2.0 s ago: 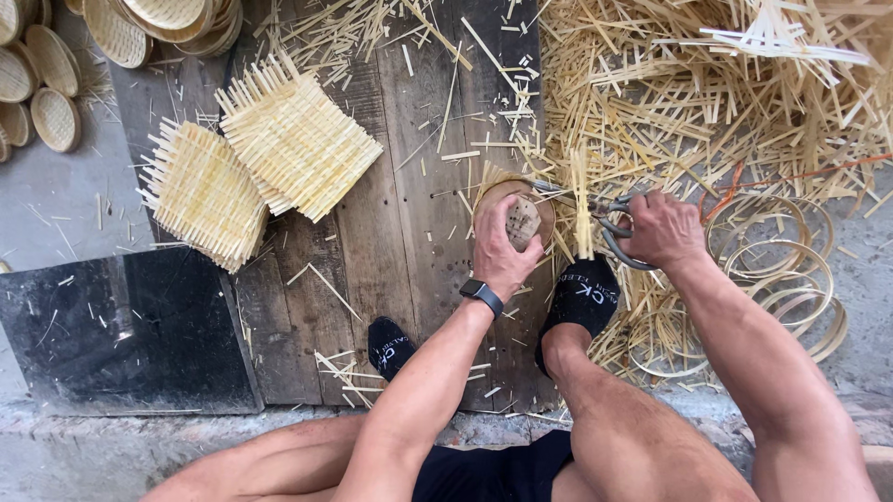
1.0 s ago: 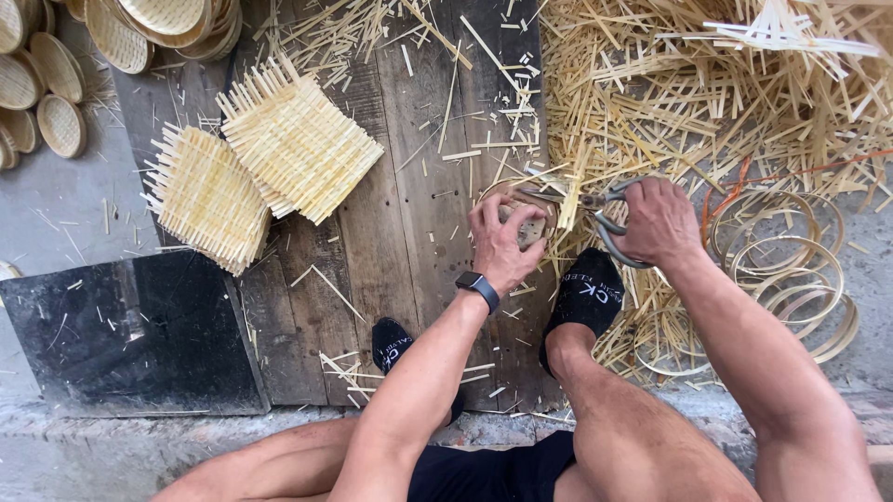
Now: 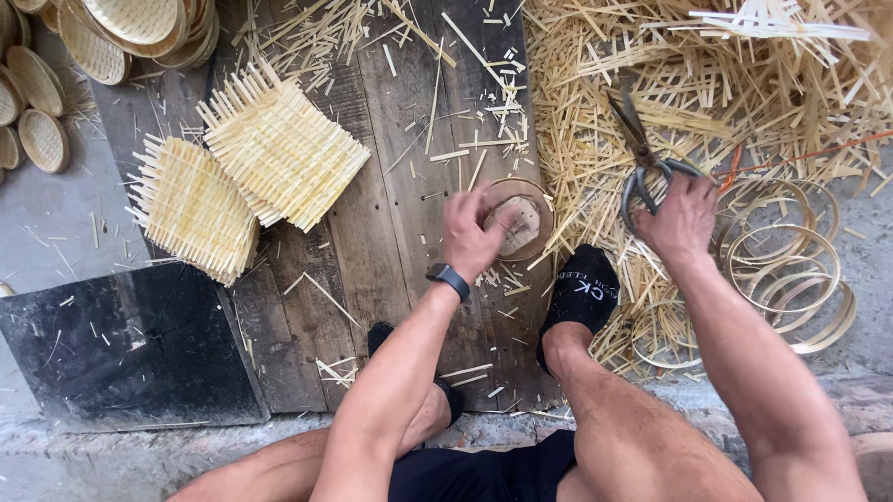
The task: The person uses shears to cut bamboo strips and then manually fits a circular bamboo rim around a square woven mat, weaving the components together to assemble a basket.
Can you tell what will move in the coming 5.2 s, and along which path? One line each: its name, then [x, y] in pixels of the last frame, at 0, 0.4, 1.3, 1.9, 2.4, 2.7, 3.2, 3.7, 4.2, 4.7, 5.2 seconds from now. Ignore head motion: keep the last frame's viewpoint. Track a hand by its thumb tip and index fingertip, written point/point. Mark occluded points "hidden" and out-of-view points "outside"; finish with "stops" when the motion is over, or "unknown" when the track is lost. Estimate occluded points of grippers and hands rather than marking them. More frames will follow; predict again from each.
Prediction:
round wooden mold with block handle: [516, 220] [521, 237] [520, 234] [517, 216] [521, 223] [531, 216] [575, 213] [523, 217] [504, 211] stops
small round woven basket: [519, 183] [527, 195] [517, 198] [513, 180] [509, 204] [524, 194] [406, 82] outside hidden hidden hidden
woven bamboo mat: [286, 149] [286, 149] [286, 149] [286, 149] [286, 149] [286, 149] [286, 149] [286, 149] [281, 139] [281, 137] [352, 135]
left hand: [518, 216]/[492, 187] [515, 181]/[505, 184] [485, 227]/[478, 223] [500, 245]/[504, 239] [508, 217]/[506, 194] [502, 207]/[506, 188] [324, 82]/[352, 74] [499, 206]/[505, 212] [313, 177]/[291, 139] [311, 178]/[310, 170] [354, 194]/[360, 187]
right hand: [641, 207]/[672, 176] [548, 210]/[552, 206] [554, 228]/[554, 227] [541, 238]/[538, 240] [506, 249]/[536, 205] [528, 237]/[547, 226] [605, 220]/[592, 210] [559, 216]/[540, 192] [533, 226]/[529, 224] [535, 227]/[530, 235] [563, 204]/[553, 205]

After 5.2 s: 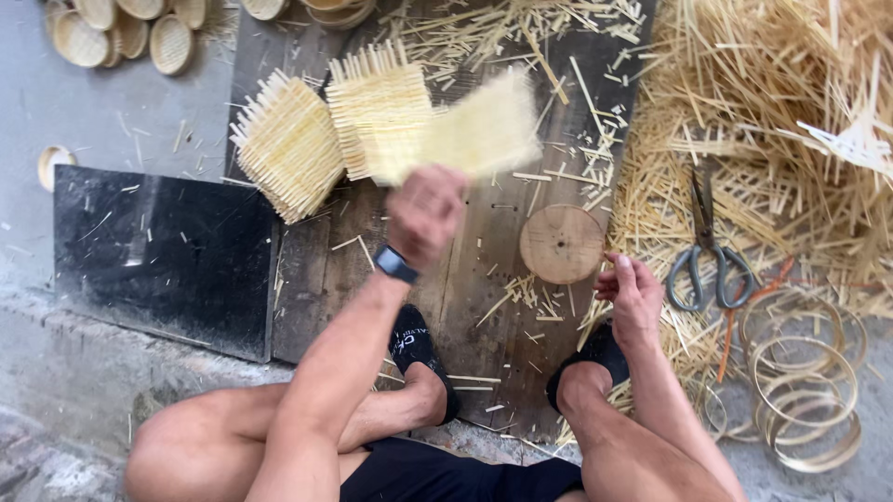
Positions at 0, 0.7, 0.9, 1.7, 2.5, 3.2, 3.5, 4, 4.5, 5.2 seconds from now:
woven bamboo mat: [477, 132] [577, 246] stops
woven bamboo mat: [405, 146] [442, 181] stops
thin bamboo rim hoop: [804, 382] [804, 382] [804, 382] [830, 379] [769, 363] [701, 308] [672, 364] [606, 367] [619, 291] [590, 280]
left hand: [449, 185]/[459, 180] [532, 242]/[526, 230] [529, 243]/[523, 233] [511, 207]/[499, 189] [720, 319]/[729, 319] [710, 360]/[708, 338] [671, 305]/[672, 293] [589, 231]/[589, 302] [553, 213]/[561, 241] [570, 216]/[553, 236]
right hand: [622, 260]/[609, 259] [603, 263]/[613, 254] [604, 257]/[614, 250] [778, 384]/[783, 386] [737, 410]/[739, 398] [728, 322]/[734, 312] [700, 315]/[702, 300] [611, 317]/[603, 300] [707, 268]/[667, 275] [654, 231]/[645, 271]

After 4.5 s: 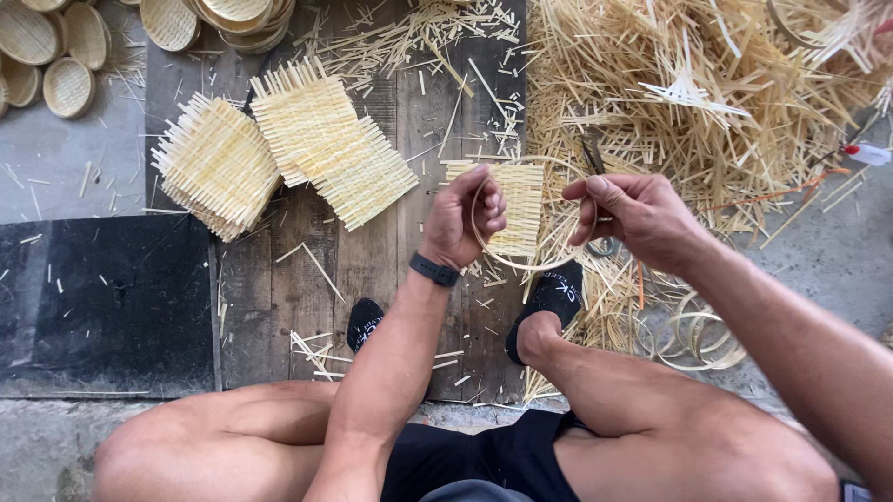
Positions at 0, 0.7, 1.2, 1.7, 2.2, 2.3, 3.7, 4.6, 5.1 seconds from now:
thin bamboo rim hoop: [533, 213] [506, 217] [484, 206] [483, 203] [485, 209] [484, 208] [491, 194] [485, 205] [493, 207]
left hand: [466, 160]/[478, 184] [481, 168]/[471, 189] [452, 195]/[449, 189] [447, 204]/[444, 195] [448, 209]/[442, 202] [449, 211]/[443, 204] [493, 162]/[494, 167] [459, 187]/[451, 195] [485, 190]/[474, 171]
right hand: [593, 178]/[567, 196] [550, 164]/[551, 201] [522, 205]/[529, 193] [520, 203]/[524, 200] [520, 205]/[527, 200] [519, 204]/[525, 200] [522, 199]/[518, 211] [469, 168]/[488, 178] [580, 130]/[586, 139]

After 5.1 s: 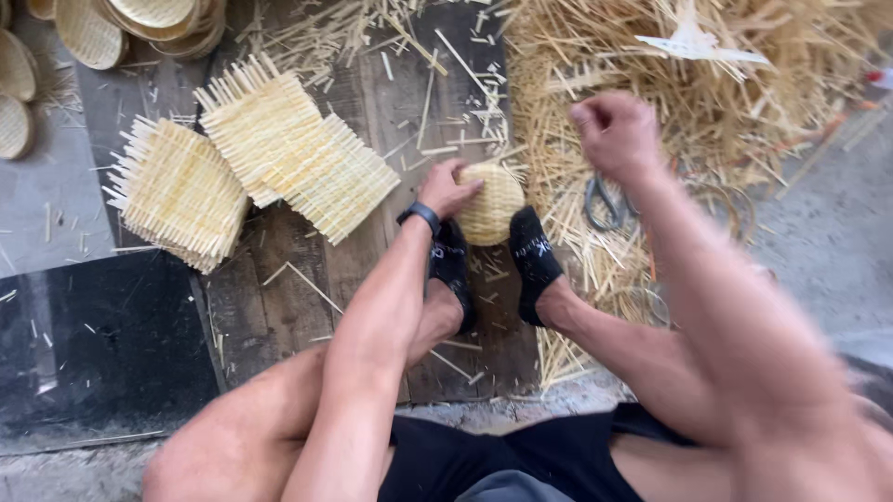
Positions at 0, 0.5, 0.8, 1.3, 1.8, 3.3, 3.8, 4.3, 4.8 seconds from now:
metal shears with grey handles: [603, 195] [606, 171] [604, 178] [599, 229] [603, 215] [565, 204] [566, 197] [559, 195] [557, 197]
round wooden mold with block handle: hidden [488, 225] [480, 217] [480, 202] [485, 198] [492, 194] [498, 197] stops
woven bamboo mat: [490, 204] [487, 196] [503, 194] [511, 201] [515, 206] [476, 167] [488, 166] stops
left hand: [480, 183]/[465, 164] [472, 255]/[476, 254] [506, 233]/[467, 195] [496, 228]/[489, 170] [505, 219]/[486, 175] [515, 215]/[475, 175] [503, 223]/[498, 171] [484, 222]/[513, 183] [523, 222]/[517, 184]
right hand: [575, 110]/[582, 118] [614, 219]/[632, 201] [612, 219]/[630, 196] [609, 245]/[617, 241] [591, 233]/[620, 243] [594, 218]/[603, 209] [583, 206]/[603, 194] [571, 210]/[597, 190] [564, 215]/[594, 191]

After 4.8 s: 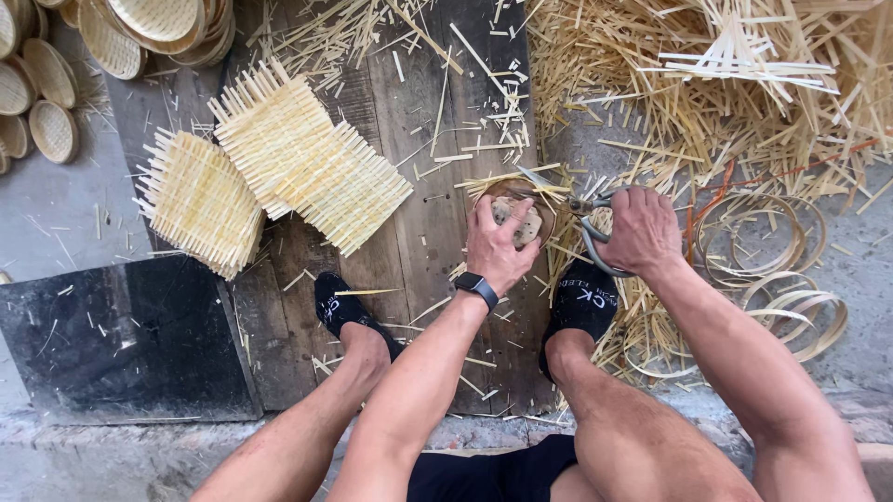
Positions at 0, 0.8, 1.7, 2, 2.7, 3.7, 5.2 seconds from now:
metal shears with grey handles: [580, 208] [595, 222] [585, 215] [577, 214] [572, 212] [640, 176] [644, 175]
round wooden mold with block handle: [513, 218] [513, 221] [505, 226] [505, 224] [505, 223] [504, 232] [525, 241]
woven bamboo mat: [502, 183] hidden hidden hidden hidden hidden [509, 222]
left hand: [535, 242]/[529, 201] [530, 250]/[533, 213] [520, 255]/[497, 199] [508, 245]/[495, 194] [531, 241]/[506, 199] [475, 199]/[469, 195] [493, 241]/[490, 224]
right hand: [586, 230]/[624, 204] [606, 244]/[644, 217] [612, 224]/[629, 213] [603, 225]/[620, 209] [584, 228]/[616, 208] [631, 227]/[670, 194] [529, 250]/[541, 238]

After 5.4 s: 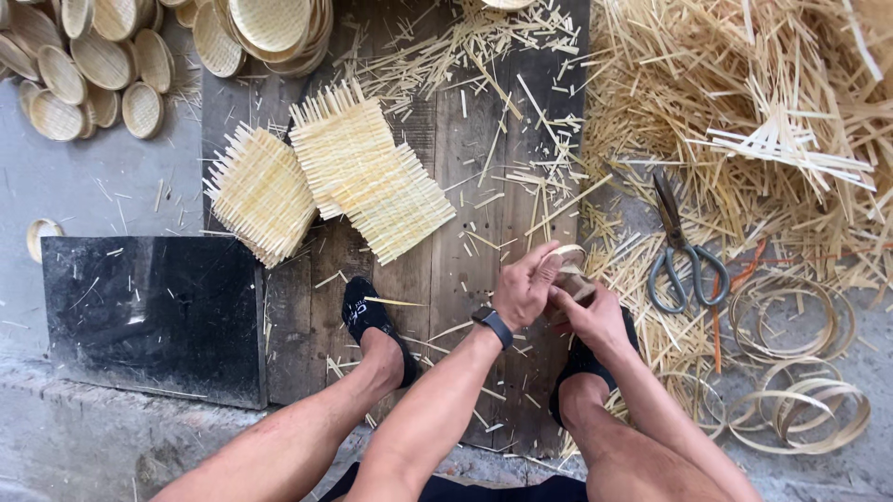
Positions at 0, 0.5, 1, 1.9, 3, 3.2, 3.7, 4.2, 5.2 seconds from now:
round wooden mold with block handle: [567, 280] [590, 288] [601, 283] [538, 263] hidden hidden hidden hidden hidden
woven bamboo mat: [561, 258] [537, 286] outside outside hidden hidden hidden hidden hidden
woven bamboo mat: [399, 205] [399, 205] [399, 205] [389, 186] [543, 259] stops
thin bamboo rim hoop: [561, 255] [537, 286] outside outside hidden hidden hidden hidden hidden
thin bamboo rim hoop: [784, 319] [784, 319] [784, 319] [784, 319] [784, 319] [784, 319] [804, 300] [670, 333] [604, 372]
left hand: [555, 258]/[554, 245] [527, 244]/[529, 239] [483, 101]/[498, 113] [411, 213]/[408, 193] [500, 262]/[490, 250] [498, 259]/[479, 237] [475, 242]/[456, 222] [670, 310]/[684, 261] [574, 229]/[592, 307]
right hand: [553, 291]/[561, 290] [596, 295]/[586, 289] [609, 290]/[598, 281] [578, 276]/[568, 273] [602, 274]/[608, 269] [735, 295]/[751, 294] [746, 341]/[753, 337] [730, 298]/[709, 304] [621, 315]/[611, 311]

